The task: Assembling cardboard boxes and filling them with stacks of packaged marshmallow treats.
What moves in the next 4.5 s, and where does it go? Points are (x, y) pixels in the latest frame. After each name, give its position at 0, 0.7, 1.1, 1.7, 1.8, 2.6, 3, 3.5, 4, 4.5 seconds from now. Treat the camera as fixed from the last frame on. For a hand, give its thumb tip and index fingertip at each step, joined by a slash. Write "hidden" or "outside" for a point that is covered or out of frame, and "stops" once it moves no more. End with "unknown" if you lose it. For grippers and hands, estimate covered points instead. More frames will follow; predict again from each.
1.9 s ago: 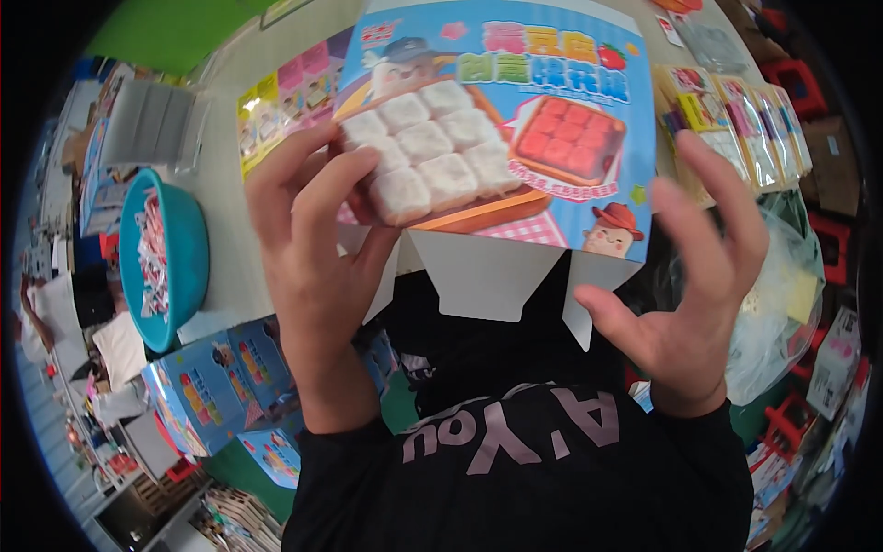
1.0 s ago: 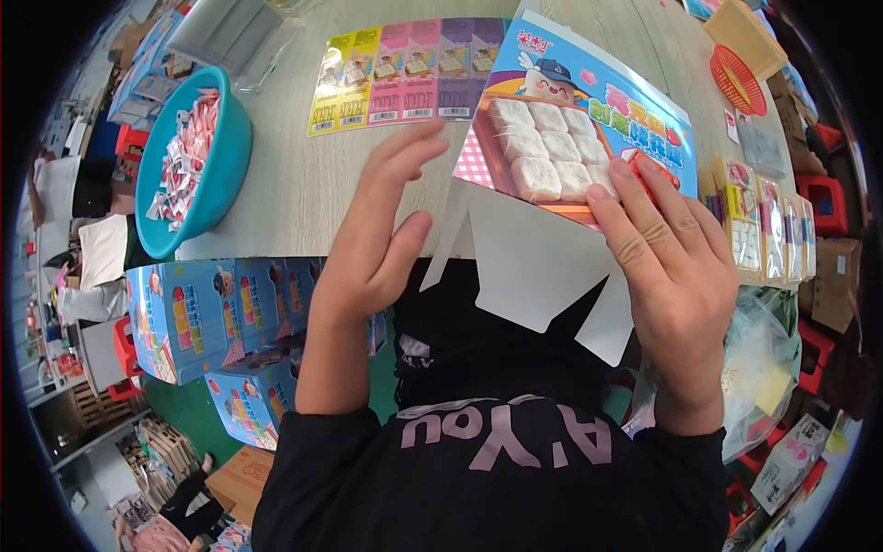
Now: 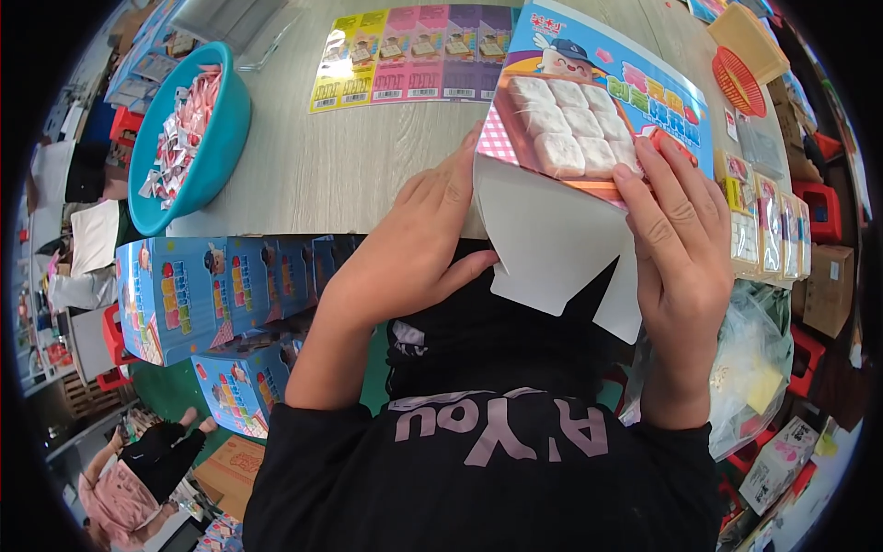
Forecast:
blue printed cardboard box: (586, 145) (592, 140) (583, 152) (602, 141) (609, 140) (602, 166) (572, 149) (548, 128) (558, 133) (566, 145)
left hand: (483, 259)/(482, 139) (526, 229)/(495, 106) (539, 179)/(498, 91) (554, 180)/(513, 85) (557, 187)/(516, 89) (533, 207)/(506, 123) (517, 206)/(500, 127) (485, 175)/(469, 129) (500, 195)/(450, 123) (495, 187)/(485, 144)
right hand: (645, 216)/(621, 165) (638, 218)/(624, 175) (654, 204)/(635, 168) (726, 229)/(736, 184) (744, 250)/(778, 196) (665, 341)/(697, 233) (593, 317)/(651, 203) (588, 328)/(653, 192) (575, 305)/(659, 185) (585, 236)/(637, 200)

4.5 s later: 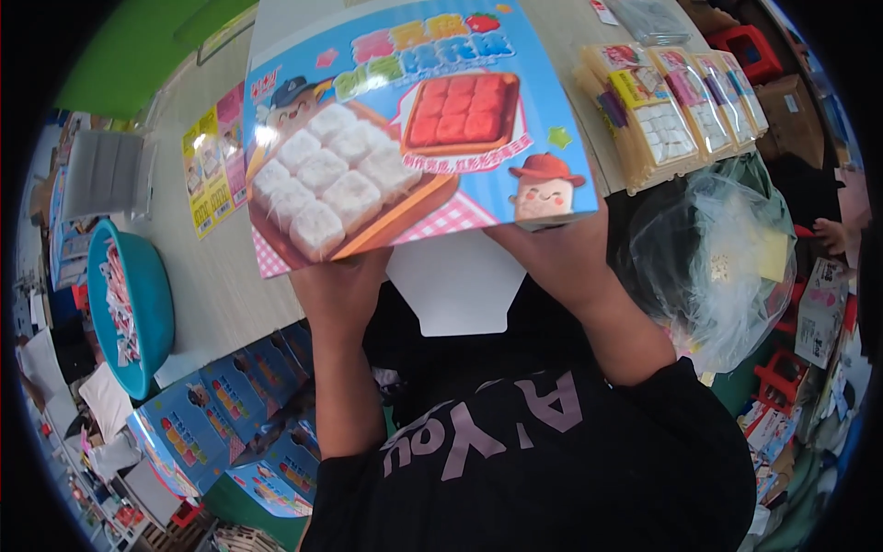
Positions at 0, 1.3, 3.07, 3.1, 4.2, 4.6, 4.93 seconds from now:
blue printed cardboard box: (414, 145) (406, 180) (403, 157) (402, 156) (397, 119) (391, 111) (392, 106)
left hand: (373, 222)/(341, 190) (312, 307)/(263, 218) (404, 214)/(294, 204) (403, 211)/(293, 204) (404, 200)/(302, 175) (401, 197)/(314, 171) (390, 194)/(288, 170)
right hand: (481, 224)/(517, 158) (502, 244)/(523, 176) (456, 180)/(518, 120) (455, 178)/(517, 120) (468, 176)/(486, 126) (458, 169)/(479, 125) (459, 176)/(477, 118)

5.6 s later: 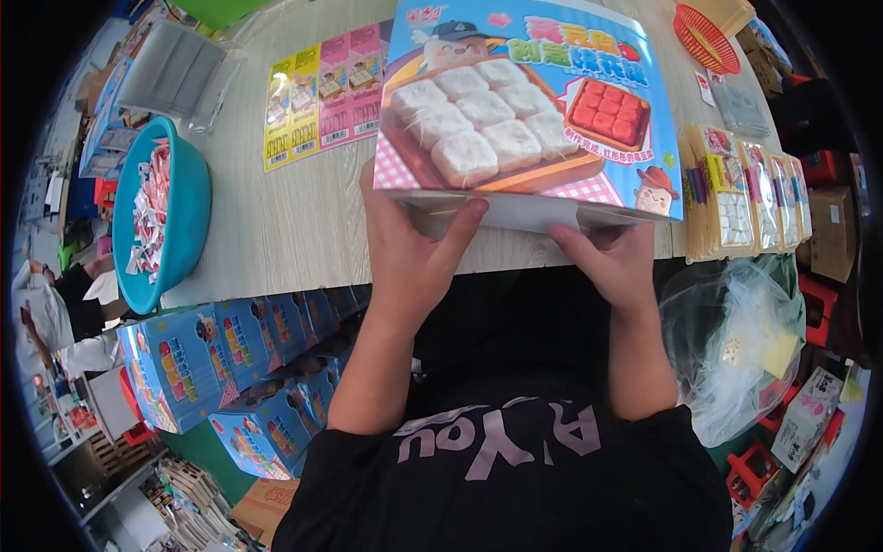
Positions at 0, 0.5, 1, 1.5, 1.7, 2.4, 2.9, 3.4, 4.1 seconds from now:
blue printed cardboard box: (524, 121) (525, 128) (524, 133) (547, 133) (552, 142) (464, 94) stops
marshmallow pack stack, yellow top label: (720, 193) (720, 193) (720, 193) (720, 193) (720, 193) (720, 193) (720, 193) (720, 203) (688, 195)
left hand: (483, 204)/(403, 139) (479, 217)/(398, 126) (483, 221)/(423, 133) (493, 209)/(437, 148) (486, 207)/(432, 128) (391, 223)/(339, 162) (480, 312)/(479, 294) (737, 195)/(727, 126) (714, 201)/(683, 137)
right hand: (554, 231)/(581, 168) (546, 236)/(581, 176) (553, 233)/(577, 181) (563, 228)/(577, 178) (576, 245)/(602, 175) (468, 250)/(451, 200) (693, 280)/(724, 267) (720, 276)/(708, 253) (716, 264)/(687, 239)

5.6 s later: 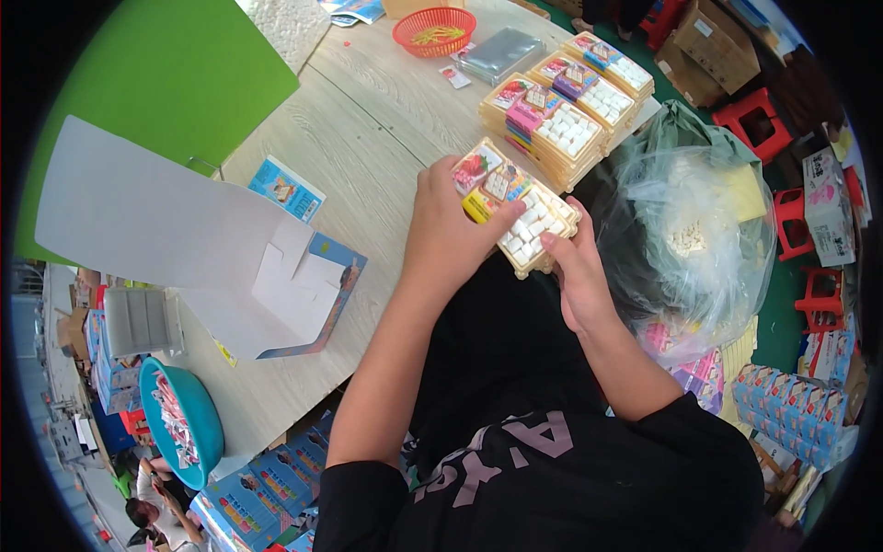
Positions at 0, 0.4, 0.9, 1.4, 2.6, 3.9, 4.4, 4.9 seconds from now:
marshmallow pack stack, yellow top label: (513, 204) (494, 224) (469, 240) (447, 236) (434, 246) (215, 269) (279, 264) (285, 255)
left hand: (516, 209)/(460, 165) (485, 223)/(433, 187) (452, 282)/(389, 212) (445, 285)/(386, 236) (454, 278)/(397, 234) (284, 324)/(248, 330) (290, 332)/(250, 330) (297, 329)/(258, 317)
right hand: (548, 229)/(559, 199) (517, 252)/(554, 185) (522, 271)/(517, 170) (501, 253)/(481, 155) (479, 250)/(417, 206) (254, 276)/(216, 234) (296, 273)/(289, 236) (301, 256)/(278, 231)

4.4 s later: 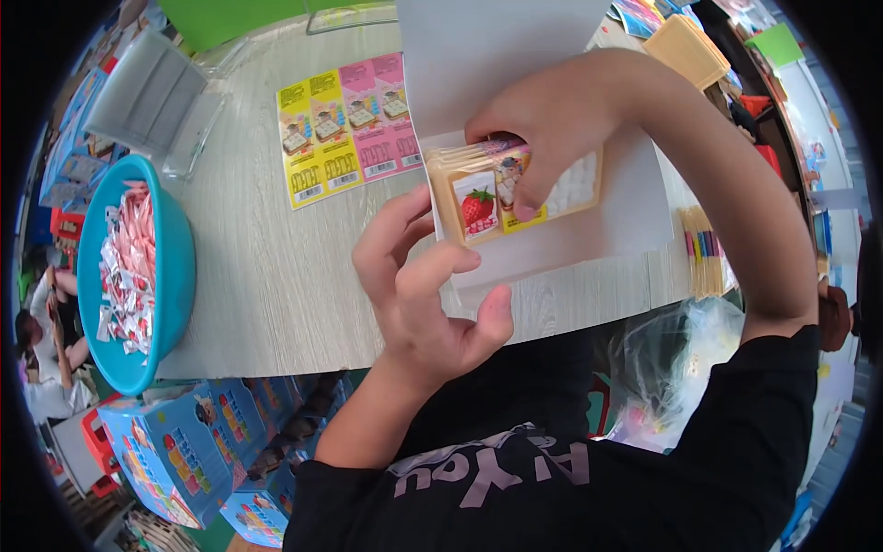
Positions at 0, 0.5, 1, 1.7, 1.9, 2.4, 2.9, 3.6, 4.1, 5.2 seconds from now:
blue printed cardboard box: (545, 193) (548, 186) (527, 195) (506, 195) (510, 171) (523, 176) (535, 167) stops
marshmallow pack stack, yellow top label: (513, 182) (508, 174) (483, 182) (495, 142) (491, 131) (489, 132) (498, 156) stops
marshmallow pack stack, pink top label: (701, 251) (701, 251) (701, 251) (701, 251) (701, 251) (701, 251) (701, 251) (697, 247) (703, 254) (687, 286)
left hand: (505, 281)/(469, 246) (524, 287)/(495, 239) (518, 289)/(487, 229) (492, 249)/(480, 200) (477, 242)/(447, 194) (455, 223)/(408, 152) (694, 332)/(722, 293) (700, 213)/(678, 182) (704, 223)/(684, 192) (693, 256)/(677, 231)
right hand: (527, 210)/(502, 151) (515, 187)/(480, 130) (507, 206)/(482, 162) (498, 186)/(471, 153) (458, 173)/(449, 148) (469, 146)/(463, 120) (736, 315)/(727, 306) (707, 293)/(682, 275) (706, 298)/(688, 277) (695, 319)/(672, 296)

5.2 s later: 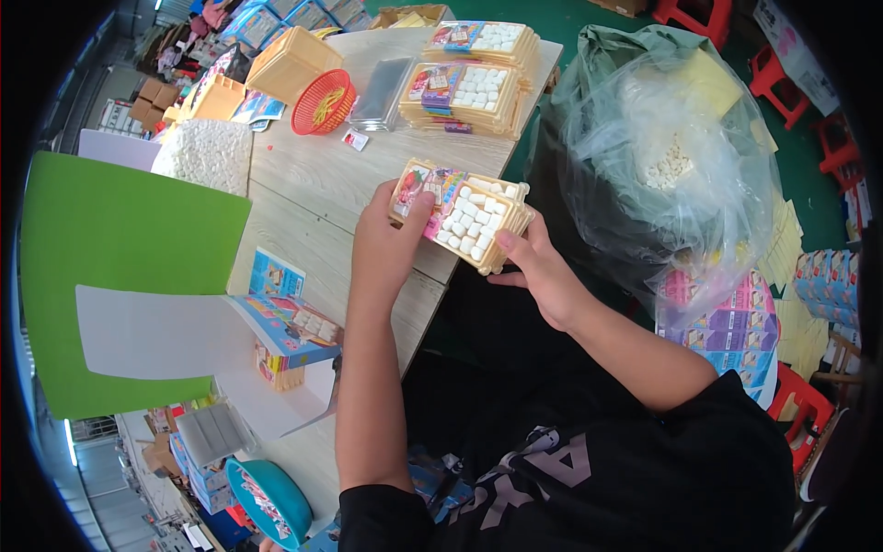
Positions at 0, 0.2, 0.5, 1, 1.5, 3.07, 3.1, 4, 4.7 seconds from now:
blue printed cardboard box: (276, 356) (276, 356) (276, 356) (276, 356) (276, 356) (276, 356) (276, 356) (290, 368) (292, 360)
marshmallow pack stack, pink top label: (459, 213) (460, 212) (454, 235) (407, 255) (409, 253) (386, 246) (386, 251) (236, 373) (214, 407)
left hand: (428, 192)/(416, 185) (430, 194)/(414, 188) (425, 230)/(393, 194) (425, 296)/(364, 265) (431, 287)/(364, 253) (427, 261)/(350, 249) (427, 265)/(346, 259) (280, 404)/(266, 400) (282, 402)/(256, 400)
right hand: (505, 218)/(501, 207) (489, 221)/(497, 206) (489, 252)/(500, 201) (469, 257)/(415, 200) (472, 251)/(406, 222) (430, 247)/(368, 220) (430, 247)/(369, 220) (244, 392)/(230, 354) (226, 425)/(214, 409)

